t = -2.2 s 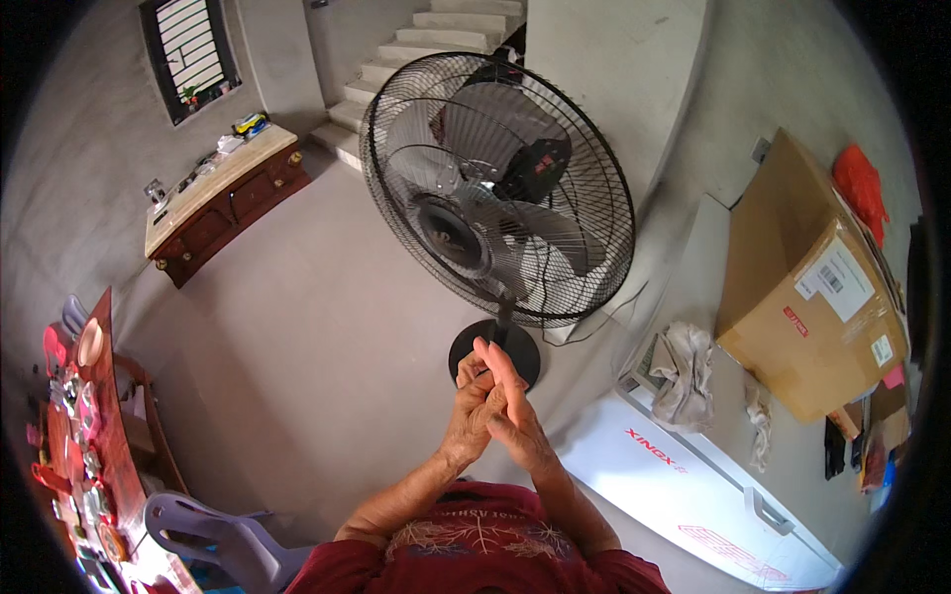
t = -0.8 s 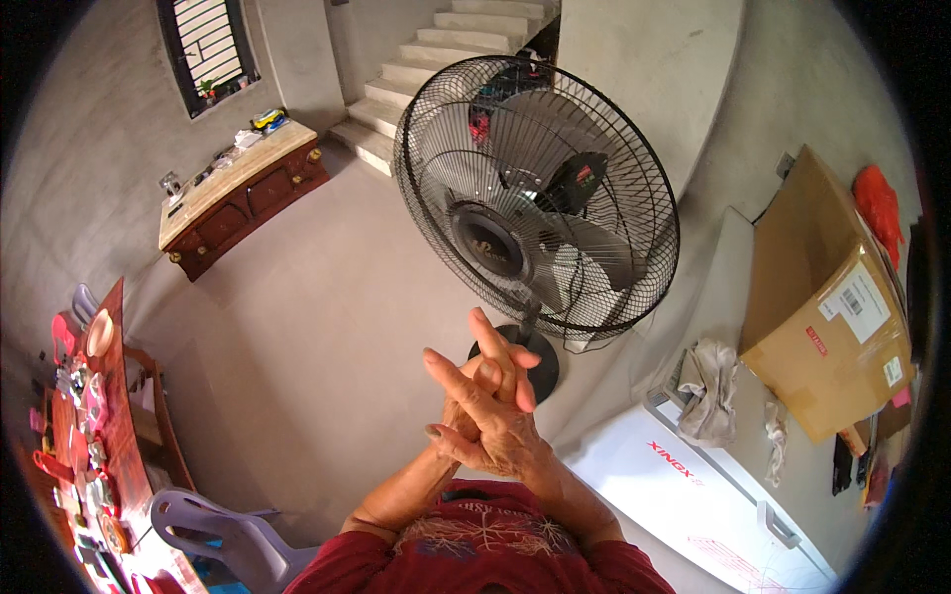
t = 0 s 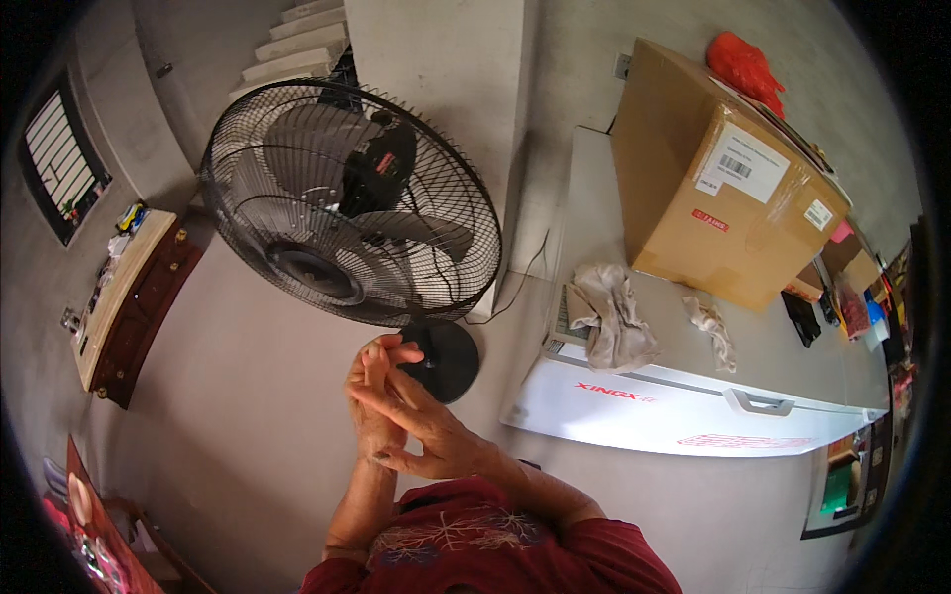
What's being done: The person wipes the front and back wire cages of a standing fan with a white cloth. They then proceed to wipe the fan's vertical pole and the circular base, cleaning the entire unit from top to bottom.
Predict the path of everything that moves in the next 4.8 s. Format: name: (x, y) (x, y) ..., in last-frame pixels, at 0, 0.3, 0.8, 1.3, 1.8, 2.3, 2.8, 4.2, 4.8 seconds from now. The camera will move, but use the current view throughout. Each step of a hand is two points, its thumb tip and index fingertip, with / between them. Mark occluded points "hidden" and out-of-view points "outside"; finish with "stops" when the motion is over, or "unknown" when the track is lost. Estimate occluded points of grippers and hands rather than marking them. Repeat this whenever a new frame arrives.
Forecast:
white cloth: (611, 316) (611, 316) (611, 316) (605, 316) (594, 333) (392, 275) (338, 241) (298, 128) (259, 257)
left hand: (371, 345)/(395, 341) (440, 339)/(455, 345) (559, 307)/(553, 304) (604, 327)/(602, 310) (570, 311)/(589, 296) (399, 273)/(363, 263) (375, 268)/(364, 219) (328, 141)/(324, 80) (263, 264)/(233, 250)
right hand: (379, 454)/(359, 385) (437, 432)/(417, 385) (567, 380)/(558, 348) (686, 330)/(696, 308) (601, 321)/(587, 281) (533, 327)/(522, 270) (429, 212)/(429, 157) (429, 216)/(449, 153) unknown

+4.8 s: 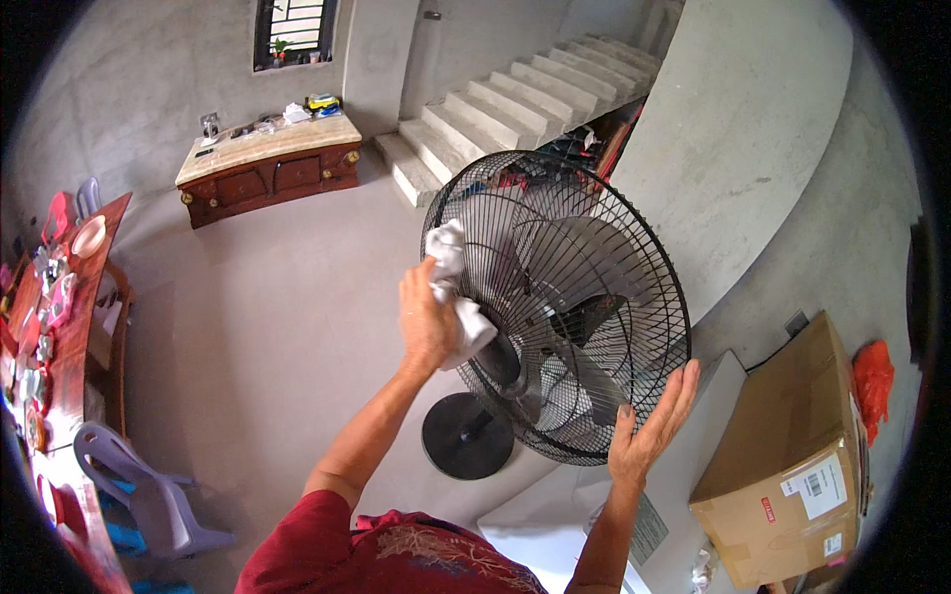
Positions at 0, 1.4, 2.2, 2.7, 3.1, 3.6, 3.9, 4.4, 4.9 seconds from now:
white cloth: (453, 290) (439, 275) (493, 326) (508, 349) (432, 299) (510, 432) (490, 405) (576, 400) (506, 440)
left hand: (447, 293)/(432, 259) (452, 272)/(438, 246) (503, 339)/(493, 302) (531, 380)/(520, 344) (452, 324)/(428, 281) (502, 415)/(490, 406) (484, 387)/(462, 383) (586, 428)/(587, 410) (510, 433)/(490, 413)

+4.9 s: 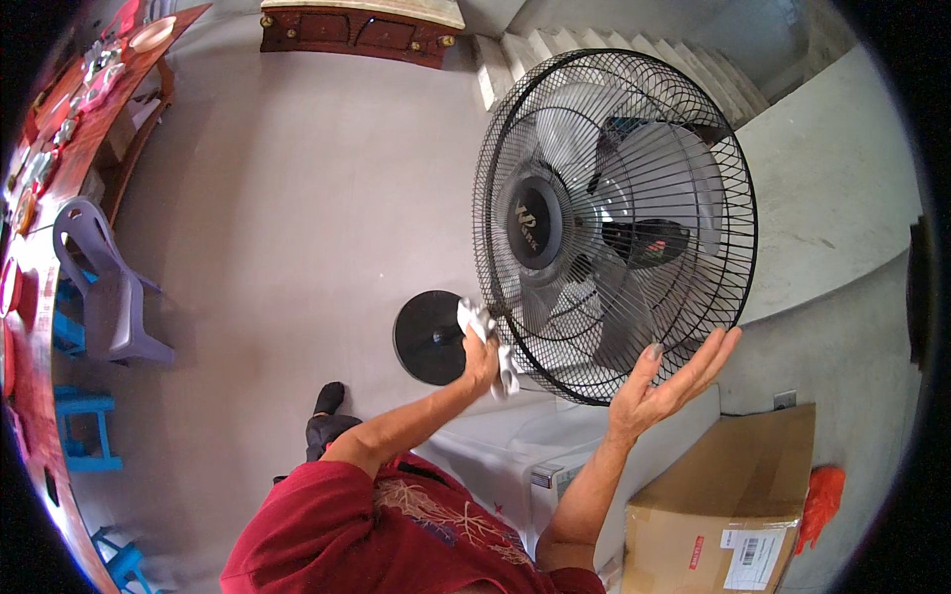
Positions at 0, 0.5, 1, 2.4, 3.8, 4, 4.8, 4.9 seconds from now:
white cloth: (489, 345) (602, 330) (587, 176) (637, 122) (510, 141) (544, 101) (554, 119) (533, 126)
left hand: (494, 341)/(484, 312) (603, 395)/(609, 343) (562, 221)/(601, 164) (644, 202)/(675, 155) (530, 119)/(538, 139) (557, 85)/(566, 100) (548, 113)/(563, 124) (541, 123)/(546, 141)

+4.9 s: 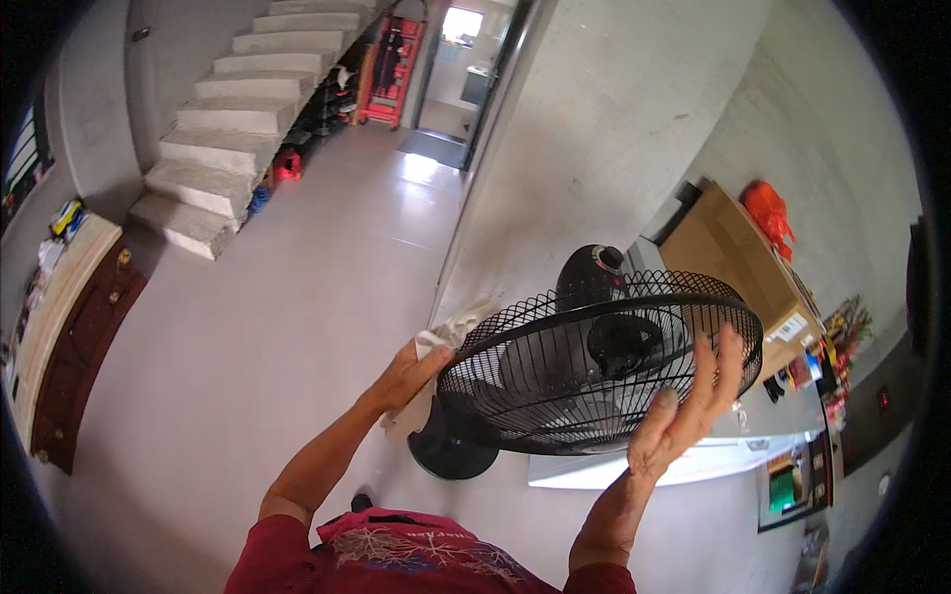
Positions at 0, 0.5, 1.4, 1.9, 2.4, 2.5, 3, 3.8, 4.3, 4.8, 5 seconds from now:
white cloth: (435, 353) (542, 313) (440, 415) (509, 313) (452, 386) (454, 385) (537, 337) (617, 313) (572, 281) (604, 312) (620, 314)
left hand: (449, 351)/(454, 343) (536, 342)/(542, 287) (432, 378)/(455, 379) (515, 324)/(526, 307) (477, 379)/(490, 382) (476, 381)/(490, 383) (528, 342)/(537, 352) (605, 326)/(629, 308) (561, 297)/(579, 266) (580, 335)/(608, 316) (623, 328)/(640, 319)
right hand: (674, 383)/(702, 336) (621, 360)/(640, 320) (622, 365)/(632, 324) (632, 374)/(650, 332) (633, 378)/(657, 359) (637, 379)/(658, 366) (632, 389)/(650, 385) (597, 368)/(671, 367) (598, 376)/(670, 374) (590, 383)/(653, 365) (588, 381)/(651, 359)

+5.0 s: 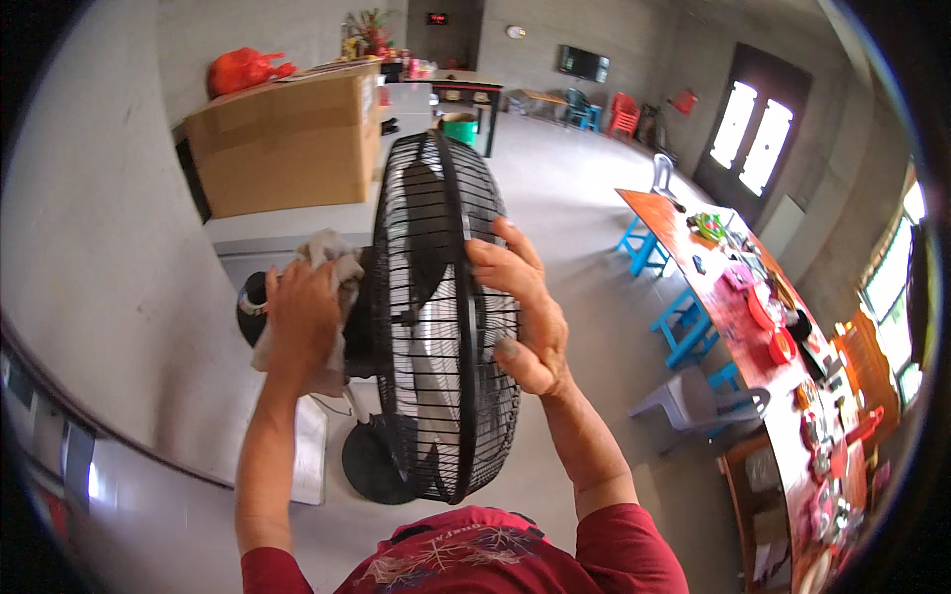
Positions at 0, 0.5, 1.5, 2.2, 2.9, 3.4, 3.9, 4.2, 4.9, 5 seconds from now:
white cloth: (318, 290) (293, 291) (304, 300) (306, 285) (296, 381) (341, 390) (382, 401) (398, 395) (385, 400) (383, 402)
left hand: (337, 289)/(328, 265) (331, 256)/(312, 260) (334, 311)/(329, 280) (340, 310)/(319, 283) (289, 338)/(289, 329) (353, 380)/(349, 372) (392, 410)/(391, 416) (404, 406)/(396, 405) (405, 427)/(399, 399) (403, 432)/(398, 402)
right hand: (496, 348)/(477, 273) (486, 351)/(467, 275) (480, 349)/(456, 271) (478, 345)/(463, 272) (480, 350)/(462, 274) (515, 335)/(494, 254) (562, 291)/(547, 219) (579, 260)/(578, 202) (567, 280)/(560, 212) (564, 281)/(559, 215)

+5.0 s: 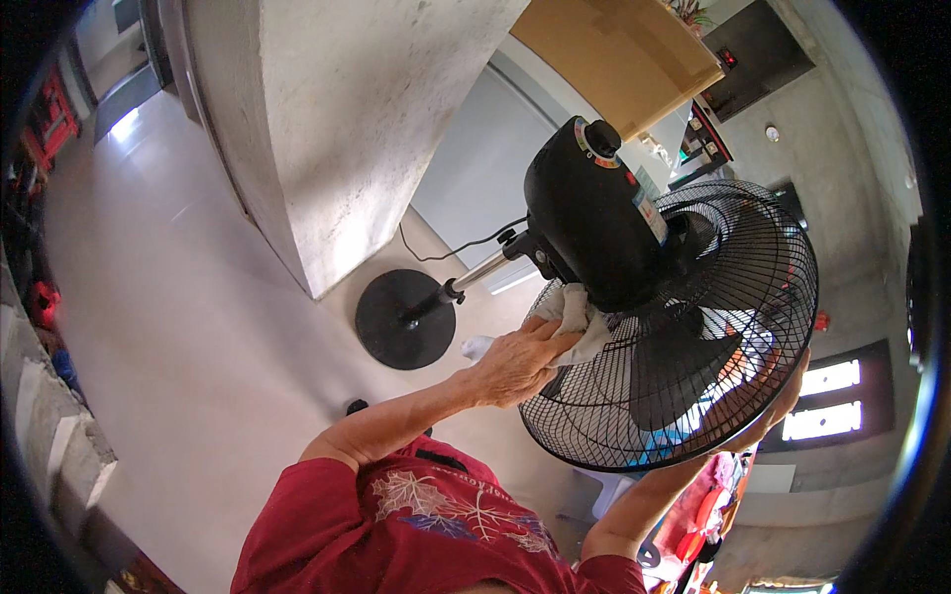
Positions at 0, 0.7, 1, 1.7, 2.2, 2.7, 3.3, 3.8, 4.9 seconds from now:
white cloth: (568, 324) (542, 310) (543, 324) (556, 326) (531, 366) (624, 408) (672, 448) (709, 417) (609, 374)
left hand: (557, 361)/(582, 337) (539, 321)/(556, 304) (521, 346)/(554, 324) (537, 355)/(565, 317) (522, 370)/(535, 333) (475, 523)/(602, 423) (588, 444)/(614, 394) (605, 459)/(648, 377) (596, 448)/(571, 344)
right hand: (780, 400)/(799, 359) (781, 395)/(802, 359) (780, 394)/(800, 353) (763, 407)/(783, 349) (704, 504)/(688, 484) (529, 460)/(555, 463) (652, 467)/(693, 472) (708, 424)/(740, 413) (609, 367)/(640, 350)

